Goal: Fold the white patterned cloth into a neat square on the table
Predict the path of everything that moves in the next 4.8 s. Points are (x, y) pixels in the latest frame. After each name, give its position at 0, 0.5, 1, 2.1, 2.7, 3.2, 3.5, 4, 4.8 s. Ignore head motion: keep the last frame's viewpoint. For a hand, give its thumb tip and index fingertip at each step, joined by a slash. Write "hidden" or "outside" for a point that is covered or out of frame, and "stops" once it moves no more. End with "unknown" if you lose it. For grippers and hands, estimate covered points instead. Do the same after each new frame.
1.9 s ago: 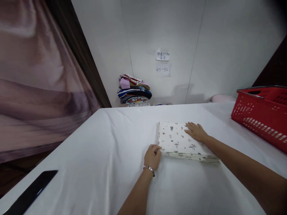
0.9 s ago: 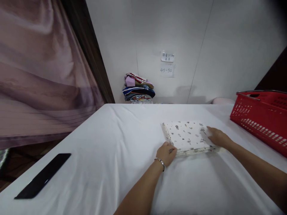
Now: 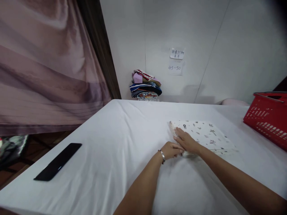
left hand: (182, 151)/(184, 150) (167, 134)/(167, 133) (169, 124)/(171, 121) unknown
right hand: (174, 139)/(174, 131) (175, 149)/(174, 138) stops

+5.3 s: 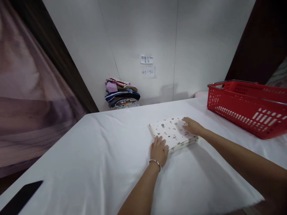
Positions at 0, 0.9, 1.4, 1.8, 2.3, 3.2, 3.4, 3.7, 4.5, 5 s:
left hand: (167, 146)/(167, 141) (166, 147)/(167, 141) (166, 147)/(168, 141) (166, 147)/(167, 141) (168, 146)/(166, 140) (163, 148)/(164, 141) (169, 144)/(171, 144) stops
right hand: (184, 126)/(182, 120) (162, 128)/(162, 122) (152, 132)/(150, 126) (162, 133)/(160, 129) (202, 128)/(200, 128) (195, 139)/(192, 139) (187, 142)/(185, 144) (186, 145)/(182, 145) (187, 143)/(185, 147) (187, 143)/(186, 146)

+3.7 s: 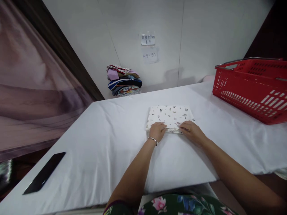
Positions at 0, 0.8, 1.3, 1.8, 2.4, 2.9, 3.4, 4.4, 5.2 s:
left hand: (166, 129)/(168, 128) (166, 128)/(167, 129) (166, 130)/(168, 128) (166, 128)/(167, 129) (167, 132)/(168, 128) (166, 132)/(168, 129) (166, 132)/(168, 129) (166, 132)/(168, 129) (150, 124)/(151, 125)
right hand: (180, 129)/(178, 129) (181, 127)/(180, 130) (182, 127)/(181, 130) (181, 128)/(181, 131) (181, 130)/(177, 129) (184, 131)/(181, 130) (201, 127)/(201, 134) (194, 128)/(196, 127) (191, 136)/(186, 127)

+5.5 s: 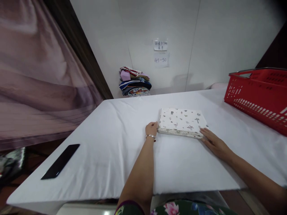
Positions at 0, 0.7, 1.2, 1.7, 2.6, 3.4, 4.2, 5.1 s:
left hand: (157, 123)/(158, 125) (164, 127)/(160, 129) (163, 127)/(161, 128) (159, 128)/(158, 128) (163, 130)/(161, 129) (163, 131)/(162, 130) (163, 123)/(161, 124) (162, 120)/(161, 121)
right hand: (203, 140)/(199, 131) (204, 140)/(201, 131) (204, 140)/(202, 131) (204, 140)/(201, 131) (206, 125)/(207, 118) (168, 119)/(165, 114) (164, 121)/(162, 117) (167, 120)/(162, 114)

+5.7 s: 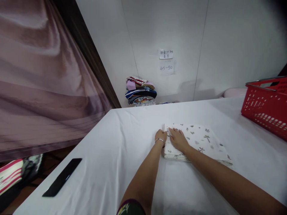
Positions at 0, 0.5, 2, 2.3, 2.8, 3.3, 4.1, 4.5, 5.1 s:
right hand: (172, 136)/(169, 129) (174, 133)/(171, 129) (211, 131)/(208, 130) (209, 132)/(207, 133) (212, 133)/(209, 134) (205, 125)/(205, 121) (197, 133)/(198, 126) (199, 133)/(201, 127) (199, 142)/(199, 133)

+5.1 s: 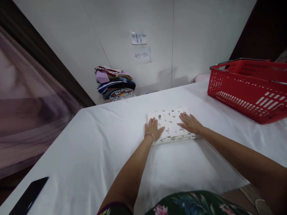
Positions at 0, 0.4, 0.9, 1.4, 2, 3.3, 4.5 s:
left hand: (164, 126)/(157, 120) (164, 127)/(158, 119) (167, 138)/(168, 138) stops
right hand: (179, 124)/(178, 117) (179, 124)/(178, 118) (181, 134)/(178, 134) (181, 137)/(177, 135) (182, 136)/(178, 136) (182, 136)/(177, 135) (184, 136)/(180, 136)

